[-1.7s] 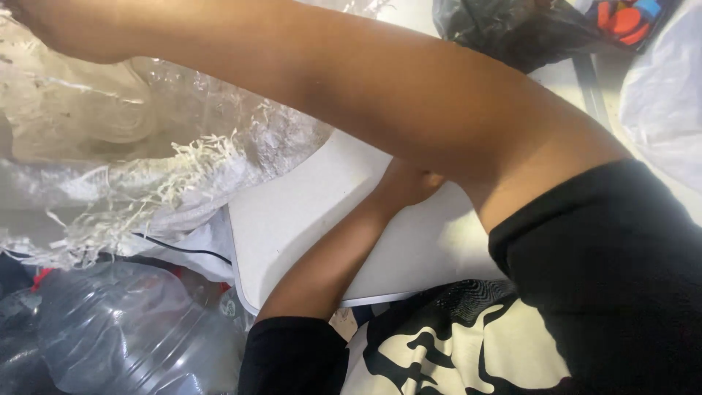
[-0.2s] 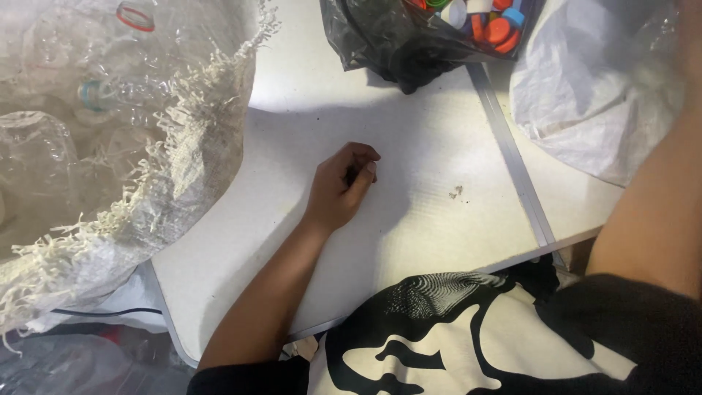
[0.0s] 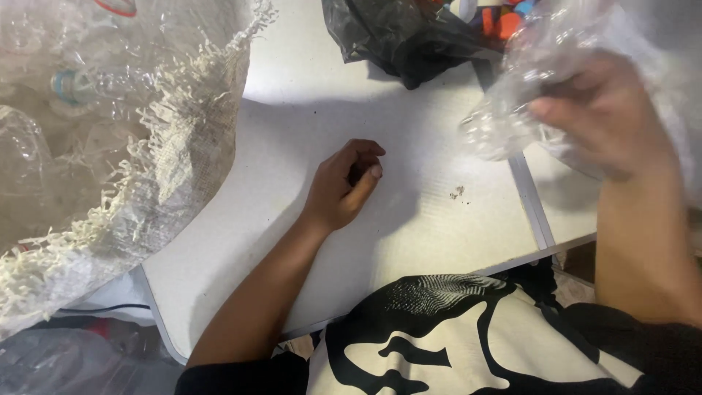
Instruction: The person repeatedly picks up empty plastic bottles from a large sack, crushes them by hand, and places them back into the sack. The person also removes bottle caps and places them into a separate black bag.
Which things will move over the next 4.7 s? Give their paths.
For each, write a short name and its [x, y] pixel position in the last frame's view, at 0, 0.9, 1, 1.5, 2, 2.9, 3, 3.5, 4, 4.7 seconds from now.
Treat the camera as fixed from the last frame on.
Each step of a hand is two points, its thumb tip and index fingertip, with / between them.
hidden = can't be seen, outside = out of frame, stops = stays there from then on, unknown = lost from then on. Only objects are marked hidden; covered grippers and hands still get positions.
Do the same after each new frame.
crumpled clear plastic bottle: [529, 75] [396, 113] [402, 110] [404, 100] [393, 107] [362, 125] [364, 129] [343, 74] [405, 116] [419, 125]
orange bottle cap: hidden [428, 53] [436, 53] [449, 39] [461, 42] [427, 83] [428, 85] hidden hidden hidden
left hand: [377, 167]/[379, 153] [391, 173]/[351, 114] [403, 186]/[380, 132] [380, 165]/[365, 140] [325, 140]/[346, 136] [297, 136]/[310, 143] [297, 139]/[311, 148] [299, 127]/[311, 134] [371, 171]/[373, 150] [375, 155]/[395, 166]
right hand: [541, 107]/[534, 86] [401, 113]/[404, 87] [404, 107]/[408, 78] [421, 90]/[425, 80] [429, 94]/[428, 89] [423, 87]/[440, 87] [429, 92]/[437, 87] outside [404, 111]/[396, 111] [419, 100]/[398, 97]

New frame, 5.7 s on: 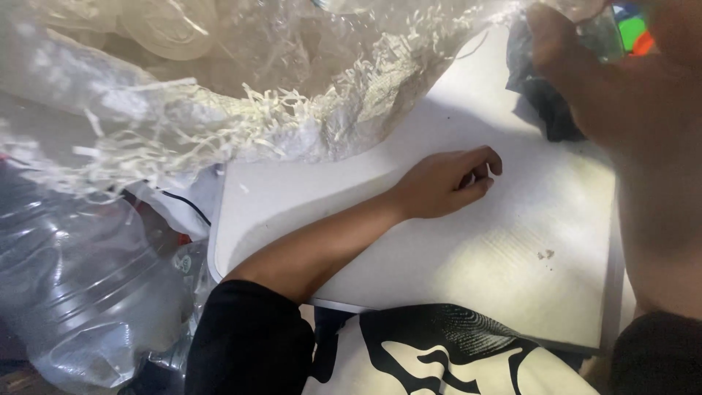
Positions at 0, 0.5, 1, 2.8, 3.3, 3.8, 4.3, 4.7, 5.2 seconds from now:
clear plastic bottle with orange cap: hidden hidden hidden hidden outside outside [555, 145] [560, 148] [557, 159]
left hand: [489, 184]/[493, 173] [484, 183]/[490, 171] [483, 183]/[486, 178] [490, 180]/[492, 178] [495, 184]/[497, 181] [496, 183]/[497, 180] [517, 201]/[513, 138] [495, 156]/[493, 147] [493, 161]/[502, 162]
right hand: [560, 41]/[570, 6] outside outside unknown

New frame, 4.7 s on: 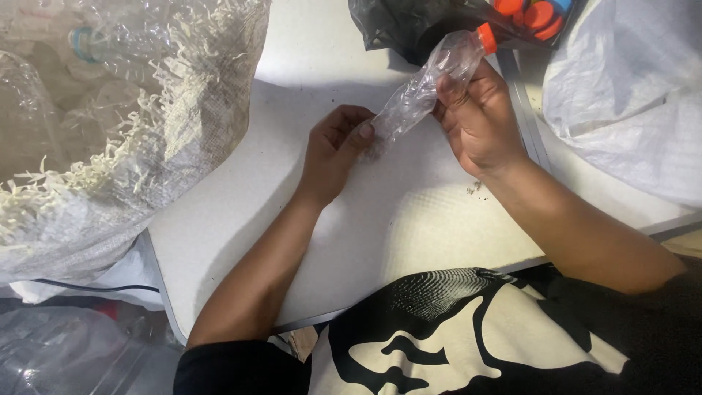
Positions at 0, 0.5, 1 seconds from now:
clear plastic bottle with orange cap: [422, 93] [427, 105] [399, 126]
left hand: [373, 127]/[374, 116] [370, 136]/[390, 126] [400, 170]/[377, 129]
right hand: [448, 79]/[438, 68] [453, 92]/[439, 78] [421, 125]/[425, 102]

